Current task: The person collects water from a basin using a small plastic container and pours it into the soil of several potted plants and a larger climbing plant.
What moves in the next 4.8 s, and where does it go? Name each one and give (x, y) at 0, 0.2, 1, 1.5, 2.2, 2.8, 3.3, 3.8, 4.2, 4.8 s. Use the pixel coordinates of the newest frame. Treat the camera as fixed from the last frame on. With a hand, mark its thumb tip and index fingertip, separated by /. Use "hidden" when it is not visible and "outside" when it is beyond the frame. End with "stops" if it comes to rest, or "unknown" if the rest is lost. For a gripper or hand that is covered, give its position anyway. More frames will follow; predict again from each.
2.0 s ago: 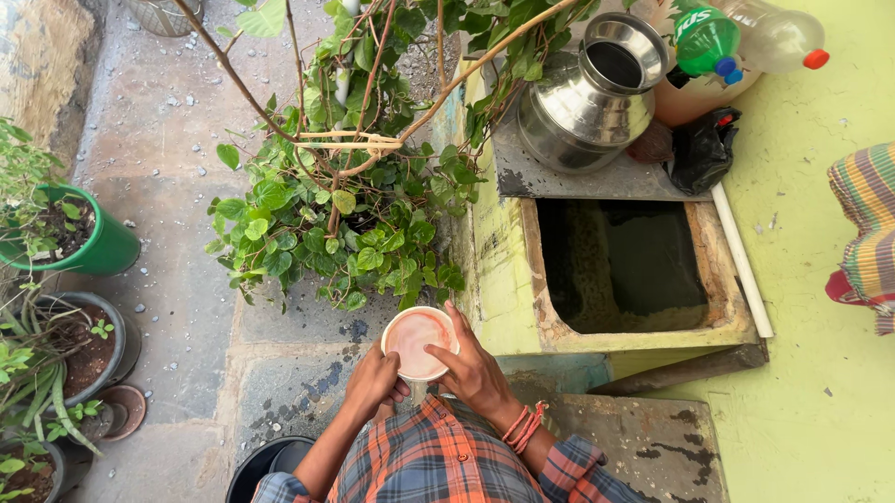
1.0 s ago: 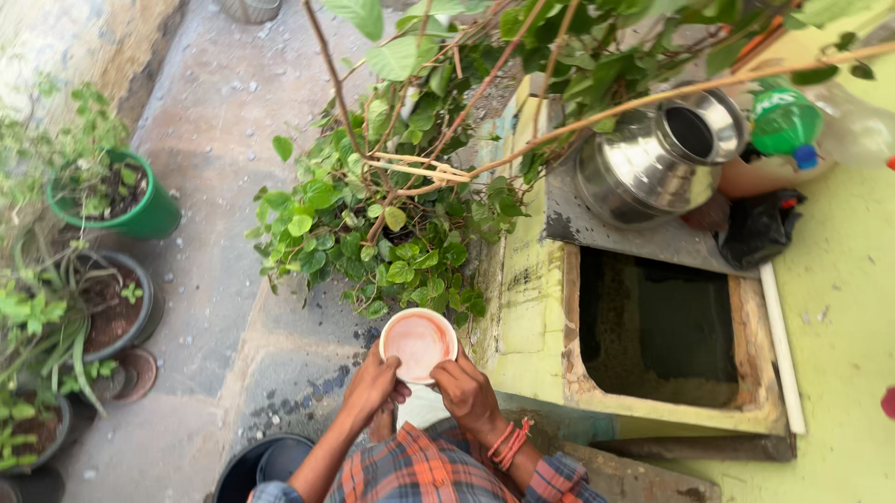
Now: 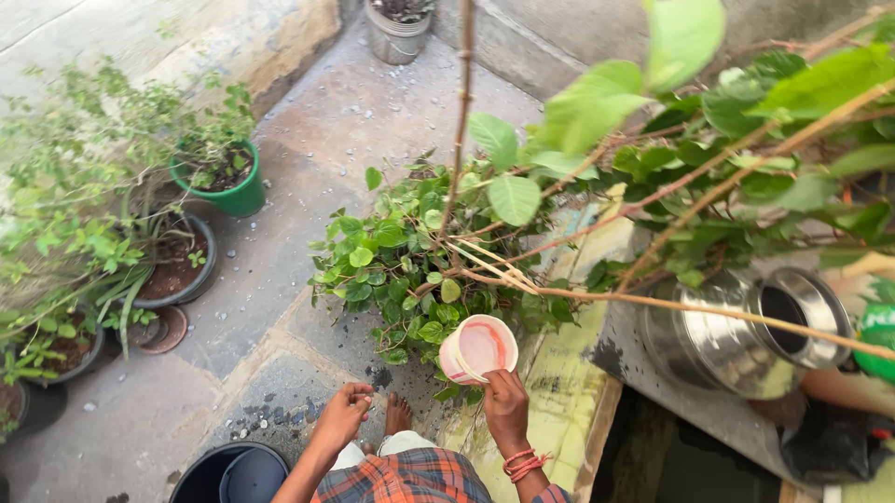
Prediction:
small white and pink plastic container: (478, 349) (478, 345) (461, 338) (462, 332) (464, 332) (465, 336) (460, 340) (452, 338) stops
left hand: (368, 400)/(370, 392) (367, 402)/(372, 396) (358, 408)/(362, 405) (379, 439)/(389, 431) (334, 356)/(331, 351) (335, 349)/(329, 353) (333, 352)/(329, 352) (334, 353)/(331, 351) (335, 349)/(330, 349) (335, 403)/(341, 398)
right hand: (486, 384)/(484, 377) (485, 374)/(485, 368) (461, 362)/(466, 356) (462, 352)/(466, 346) (464, 345)/(471, 344) (463, 347)/(473, 348) (458, 350)/(470, 350) (451, 350)/(460, 346) (451, 348)/(459, 346) (450, 354)/(457, 353)

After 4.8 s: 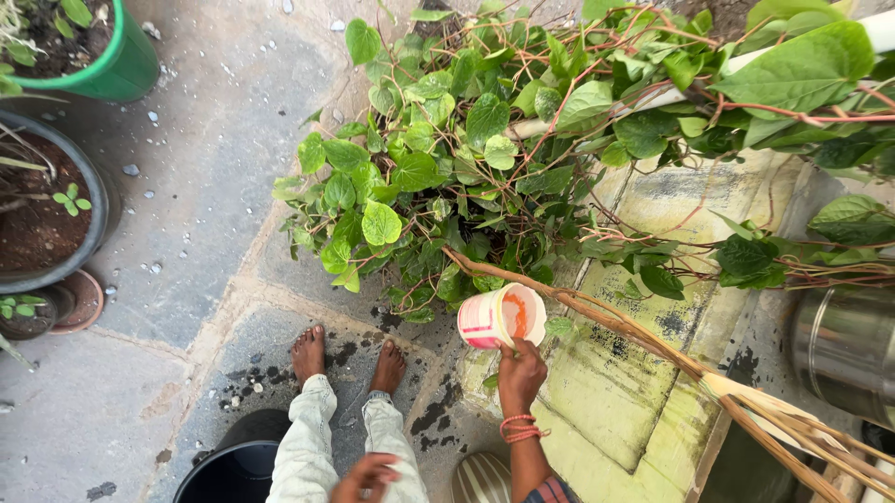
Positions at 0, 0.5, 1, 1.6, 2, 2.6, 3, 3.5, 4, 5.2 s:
small white and pink plastic container: (502, 317) (453, 349) (441, 281) (430, 254) (436, 239) (437, 217) (460, 204) (472, 202) (458, 204) (446, 205)
left hand: (345, 411)/(350, 399) (396, 373)/(401, 332) (406, 306)/(411, 278) (389, 271)/(412, 215) (402, 252)/(417, 202) (407, 202)/(418, 186) (432, 180)/(445, 168) (455, 168)/(458, 161) (429, 172)/(435, 172) (402, 194)/(408, 187)
right hand: (501, 343)/(511, 340) (458, 382)/(462, 376) (435, 324)/(436, 315) (411, 292)/(413, 283) (422, 275)/(424, 263) (418, 244)/(441, 231) (415, 200)/(509, 230) (429, 198)/(499, 235) (434, 191)/(493, 229) (433, 179)/(495, 209)

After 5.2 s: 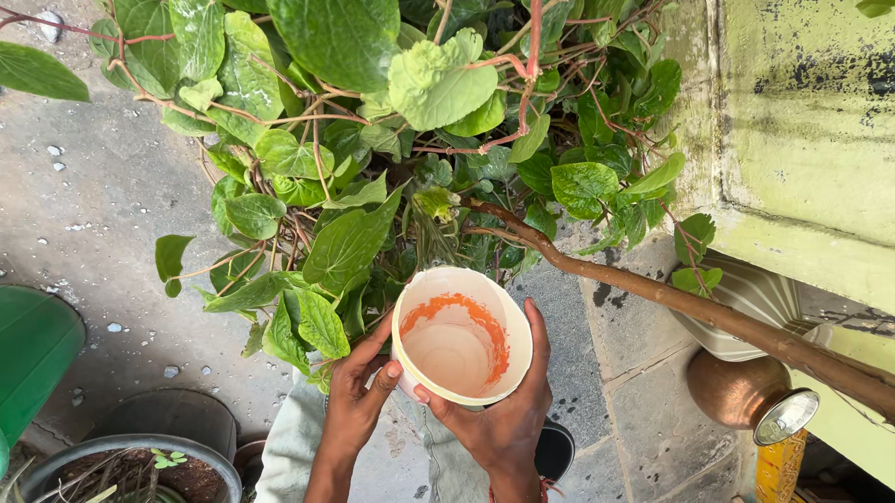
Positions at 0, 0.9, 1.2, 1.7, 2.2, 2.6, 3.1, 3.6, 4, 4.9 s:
small white and pink plastic container: (460, 338) (466, 336) (466, 336) (467, 335) (471, 337) (473, 337) stops
left hand: (401, 362)/(394, 316) (407, 361)/(398, 317) (409, 362)/(397, 315) (409, 362)/(396, 316) (412, 361)/(399, 314) (414, 359)/(401, 311) (414, 360)/(402, 312) (415, 359)/(401, 314) (416, 359)/(405, 316) (428, 376)/(409, 309)
right hand: (422, 386)/(526, 304) (429, 381)/(534, 301) (431, 381)/(532, 301) (434, 377)/(535, 298) (441, 378)/(538, 300) (444, 377)/(539, 300) (446, 377)/(539, 300) (447, 376)/(542, 300) (445, 378)/(543, 300) (450, 381)/(552, 291)

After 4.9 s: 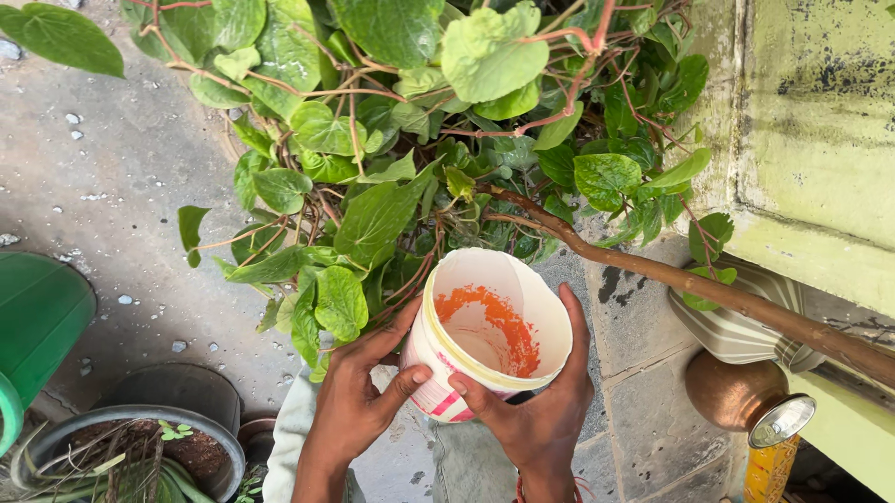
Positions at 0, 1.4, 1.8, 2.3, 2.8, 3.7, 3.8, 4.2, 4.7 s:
small white and pink plastic container: (489, 333) (486, 324) (495, 321) (495, 321) (489, 327) (482, 326) (481, 326) (482, 338) (452, 375)
left hand: (435, 371)/(417, 302) (448, 399)/(411, 279) (453, 398)/(417, 278) (458, 401)/(420, 278) (454, 410)/(415, 285) (450, 405)/(406, 285) (452, 404)/(407, 282) (454, 418)/(402, 296) (421, 454)/(371, 320)
right hand: (460, 376)/(565, 290) (454, 362)/(563, 284) (465, 360)/(575, 286) (469, 359)/(575, 285) (463, 366)/(570, 289) (452, 364)/(563, 282) (452, 361)/(565, 279) (450, 374)/(582, 278) (415, 409)/(567, 302)

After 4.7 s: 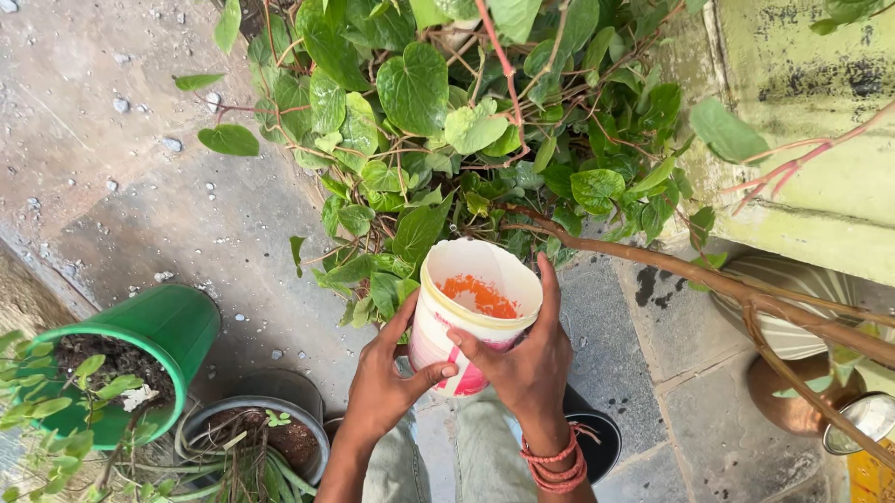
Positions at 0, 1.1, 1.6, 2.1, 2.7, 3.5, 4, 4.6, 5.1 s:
small white and pink plastic container: (474, 313) (381, 322) (397, 343) (433, 362) (441, 366) (377, 346) (330, 305) (314, 301) (357, 325)
left hand: (460, 369)/(417, 287) (364, 375)/(330, 289) (376, 395)/(347, 313) (410, 413)/(381, 329) (418, 414)/(389, 330) (308, 368)/(327, 322) (236, 321)/(293, 291) (221, 318)/(270, 287) (274, 340)/(308, 310)
right hand: (450, 330)/(545, 255) (356, 336)/(456, 262) (371, 354)/(469, 284) (412, 373)/(507, 308) (420, 375)/(516, 313) (359, 347)/(459, 295) (313, 306)/(426, 264) (301, 297)/(410, 254) (355, 319)/(446, 282)

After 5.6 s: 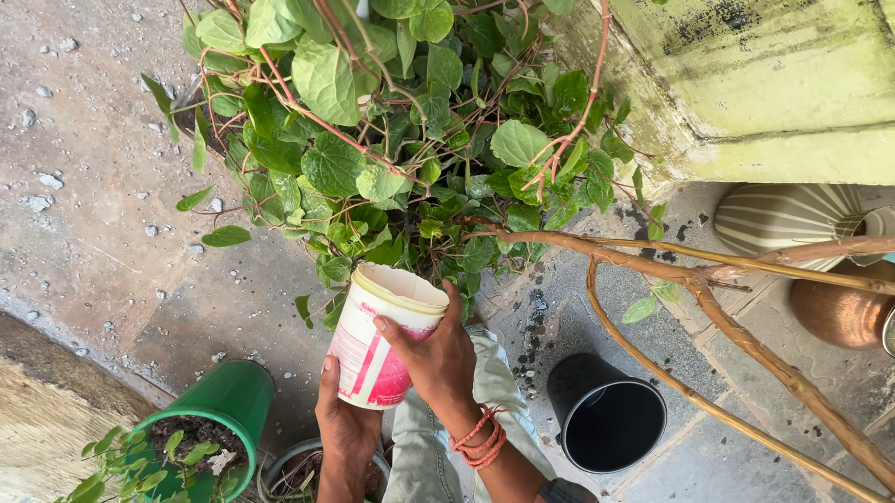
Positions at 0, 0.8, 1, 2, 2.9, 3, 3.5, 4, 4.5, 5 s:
small white and pink plastic container: (385, 335) (383, 343) (385, 343) (359, 423) (382, 425) (403, 420) (460, 445) (548, 454) (653, 458) (718, 424)
left hand: (326, 360)/(352, 334) (328, 361)/(355, 341) (332, 361)/(354, 344) (292, 423)/(313, 388) (326, 452)/(333, 411) (339, 451)/(345, 412) (389, 454)/(389, 418) (453, 481)/(447, 441) outside/(554, 493) outside/(583, 497)
right hand: (379, 324)/(451, 283) (390, 322)/(453, 289) (394, 318)/(453, 292) outside/(410, 480) (407, 498)/(441, 461) (421, 493)/(455, 459) outside/(516, 493) (599, 499)/(612, 489) (684, 490)/(708, 482) (728, 465)/(759, 452)

